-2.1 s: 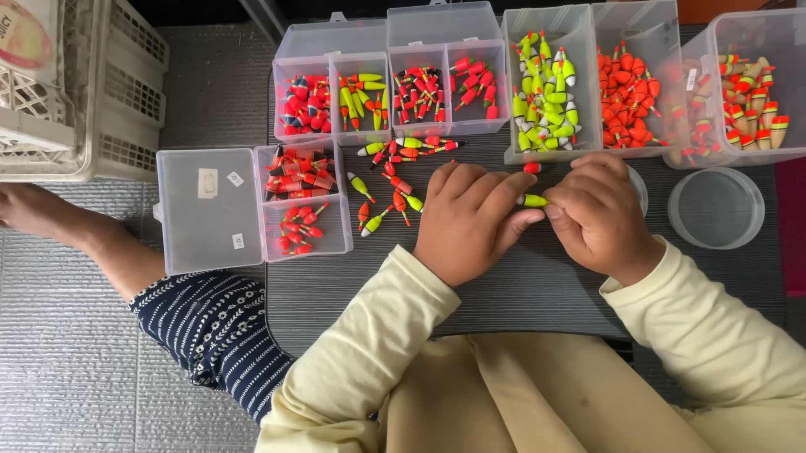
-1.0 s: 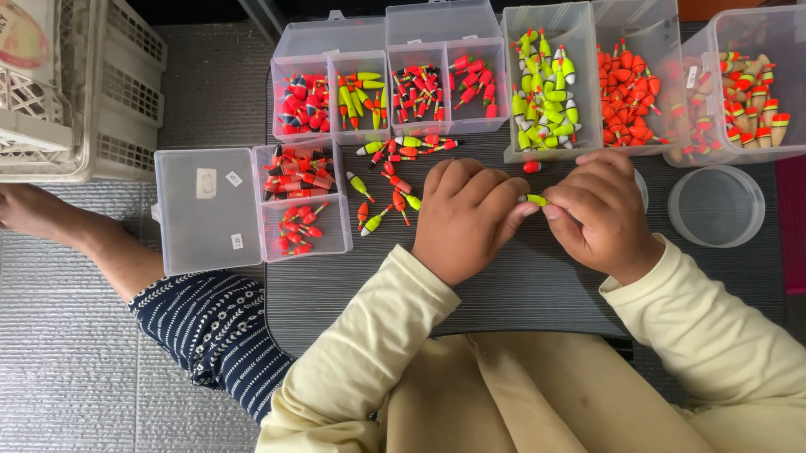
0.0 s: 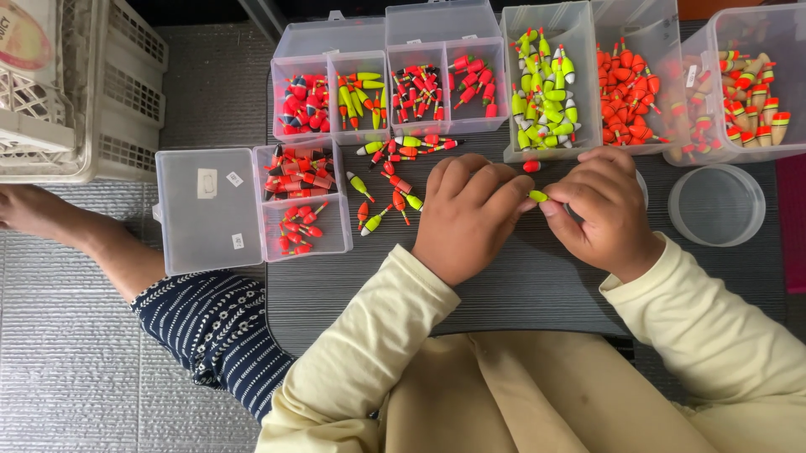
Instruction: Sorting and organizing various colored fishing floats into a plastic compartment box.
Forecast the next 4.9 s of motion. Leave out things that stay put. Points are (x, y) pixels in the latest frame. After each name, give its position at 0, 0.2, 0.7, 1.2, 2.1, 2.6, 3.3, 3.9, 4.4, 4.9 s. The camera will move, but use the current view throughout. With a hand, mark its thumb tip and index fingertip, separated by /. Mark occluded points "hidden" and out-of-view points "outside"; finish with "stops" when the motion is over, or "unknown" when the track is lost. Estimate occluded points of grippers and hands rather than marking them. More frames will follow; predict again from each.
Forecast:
orange oval fishing float: hidden hidden hidden (437, 206) (515, 209) (521, 205) (527, 204) (529, 208) (631, 118) hidden
yellow and white fishing float: hidden hidden hidden (441, 170) (441, 170) (441, 170) (441, 170) (441, 170) (483, 179) (528, 189)
left hand: (534, 194)/(530, 177) (540, 200)/(537, 177) (526, 190)/(538, 177) (419, 199)/(429, 185) (497, 209)/(497, 203) (507, 211)/(511, 208) (511, 207)/(511, 202) (517, 212)/(513, 206) (446, 171)/(422, 162) (507, 199)/(504, 177)
right hand: (543, 203)/(546, 193) (544, 200)/(548, 190) (540, 198)/(546, 190) (569, 155)/(583, 107) (512, 207)/(513, 198) (517, 208)/(524, 193) (519, 213)/(526, 183) (517, 215)/(522, 197) (622, 128)/(645, 105) (527, 196)/(530, 174)

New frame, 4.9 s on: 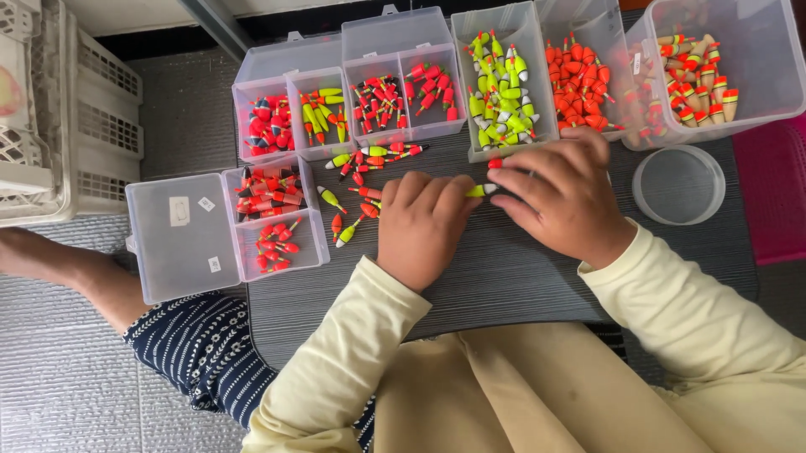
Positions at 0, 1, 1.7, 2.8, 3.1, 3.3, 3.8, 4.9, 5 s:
yellow and white fishing float: (480, 190) (494, 197) (495, 200) (495, 198) (493, 198) (493, 200) (496, 197) hidden hidden
red and black fishing float: (413, 150) (413, 150) (413, 150) (413, 150) (413, 150) (413, 150) (413, 150) (444, 166) (466, 174)
left hand: (474, 199)/(468, 178) (478, 204)/(474, 200) (480, 207)/(475, 198) (477, 208)/(476, 201) (478, 209)/(475, 200) (476, 208)/(478, 196) (469, 199)/(483, 189) (435, 175)/(430, 158) (456, 181)/(452, 162)
right hand: (495, 193)/(493, 173) (494, 204)/(498, 186) (492, 207)/(496, 180) (496, 203)/(499, 187) (496, 203)/(498, 185) (493, 207)/(501, 192) (496, 203)/(501, 186) (513, 156)/(531, 105) (504, 172)/(521, 122)

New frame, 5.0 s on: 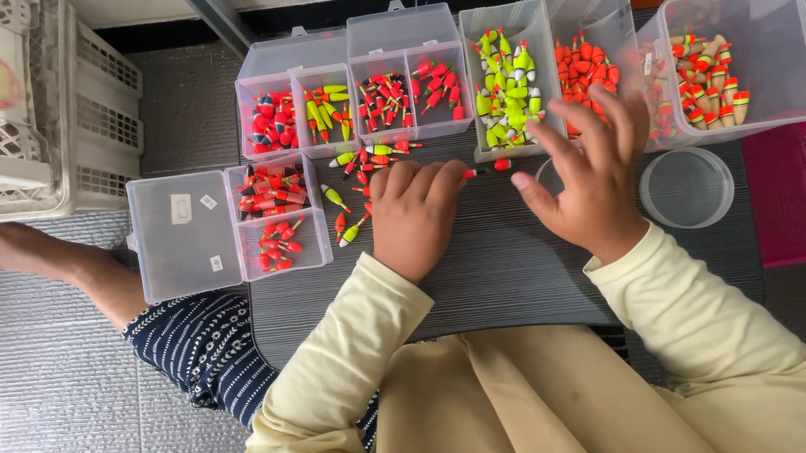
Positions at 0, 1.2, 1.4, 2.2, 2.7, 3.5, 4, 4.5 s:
red and black fishing float: (471, 174) (499, 197) (497, 199) (496, 201) (496, 204) (515, 183) (385, 148) hidden
yellow and white fishing float: (391, 203) (391, 203) (391, 203) (391, 203) (391, 203) (391, 203) (391, 203) (406, 183)
left hand: (461, 181)/(457, 161) (484, 201)/(481, 190) (483, 202)/(481, 191) (483, 204)/(481, 191) (484, 208)/(482, 195) (493, 209)/(483, 170) (491, 226)/(496, 203) (488, 214)/(485, 193)
right hand: (510, 172)/(528, 122) (495, 204)/(504, 188) (495, 196)/(506, 190) (495, 199)/(506, 195) (498, 201)/(510, 199) (519, 175)/(528, 175) (395, 145)/(394, 127) (416, 192)/(417, 178)

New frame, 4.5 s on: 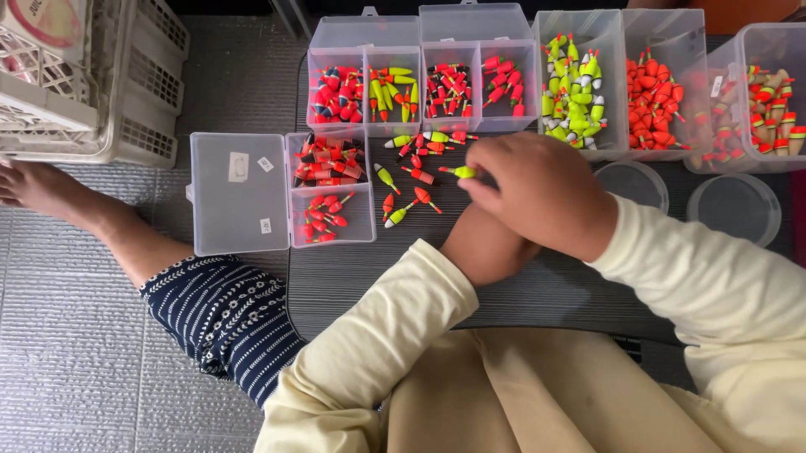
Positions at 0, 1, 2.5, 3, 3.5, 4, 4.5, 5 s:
yellow and white fishing float: (465, 172) (555, 198) (554, 199) (556, 200) (559, 201) (555, 206) hidden hidden
left hand: (536, 215)/(534, 195) (538, 198)/(536, 201) (538, 197)/(536, 200) (543, 198)/(538, 201) (543, 199)/(539, 201) (546, 206)/(540, 202) (545, 219)/(541, 207) (534, 215)/(531, 200)
right hand: (472, 183)/(476, 169) (553, 204)/(557, 185) (550, 207)/(555, 184) (550, 208)/(554, 185) (550, 211)/(553, 185) (554, 210)/(561, 199) (577, 119)/(594, 71) (438, 183)/(444, 178)

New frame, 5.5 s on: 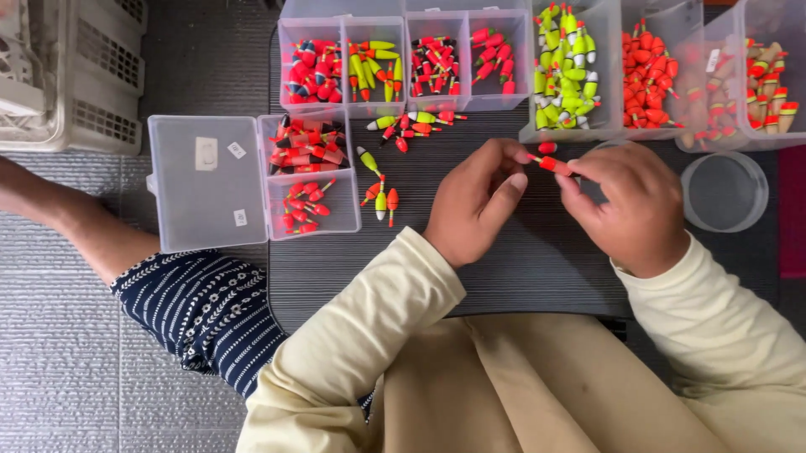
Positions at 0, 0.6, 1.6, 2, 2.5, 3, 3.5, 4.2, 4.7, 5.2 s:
orange cylindrical fishing float: (554, 165) (552, 177) (554, 182) (552, 183) (551, 181) (551, 182) (550, 184) (433, 156) hidden hidden
left hand: (520, 183)/(525, 161) (529, 177)/(530, 175) (533, 179)/(531, 182) (532, 181)/(531, 183) (529, 178)/(529, 183) (528, 179)/(529, 183) (530, 179)/(528, 184) (405, 167)/(410, 167) (316, 146)/(299, 120) (402, 218)/(389, 189)
right hand: (563, 168)/(571, 156) (555, 181)/(560, 162) (548, 192)/(554, 165) (548, 191)/(554, 173) (542, 193)/(554, 160) (544, 189)/(554, 169) (543, 193)/(549, 174) (511, 224)/(511, 185) (425, 229)/(402, 198) (441, 230)/(437, 197)

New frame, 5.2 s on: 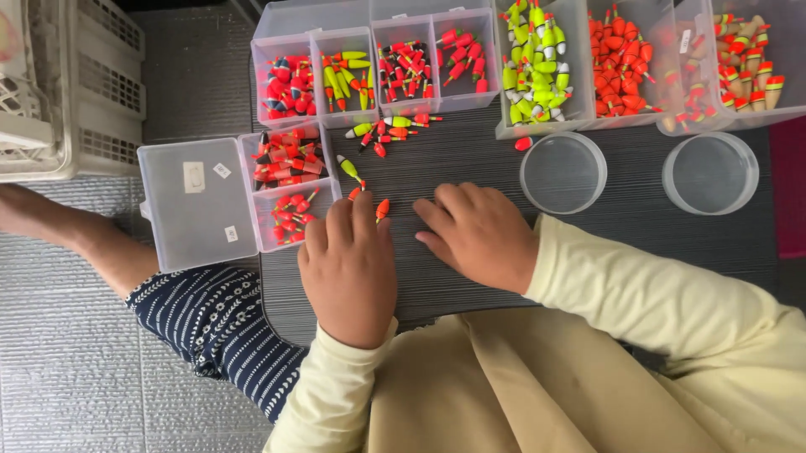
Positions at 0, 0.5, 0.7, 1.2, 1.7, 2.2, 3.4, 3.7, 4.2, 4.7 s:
orange oval fishing float: (382, 209) (382, 209) (382, 209) (389, 205) (500, 221) (541, 183) (543, 192) (542, 192) (542, 188) hidden
round clear plastic lid: (563, 172) (635, 161) stops
left hand: (383, 221)/(366, 193) (348, 239)/(357, 198) (347, 244)/(359, 201) (393, 218)/(380, 204) (509, 226)/(488, 196) (527, 187)/(528, 188) (524, 190)/(530, 189) (525, 188)/(529, 190) (525, 190)/(527, 188) (404, 143)/(403, 120)
right hand: (424, 231)/(418, 198) (621, 190)/(653, 149) (631, 196)/(674, 152) (579, 225)/(606, 183) (504, 225)/(499, 208) (541, 185)/(539, 169) (535, 197)/(539, 178) (534, 197)/(539, 176) (535, 199)/(538, 171) (657, 106)/(699, 50)

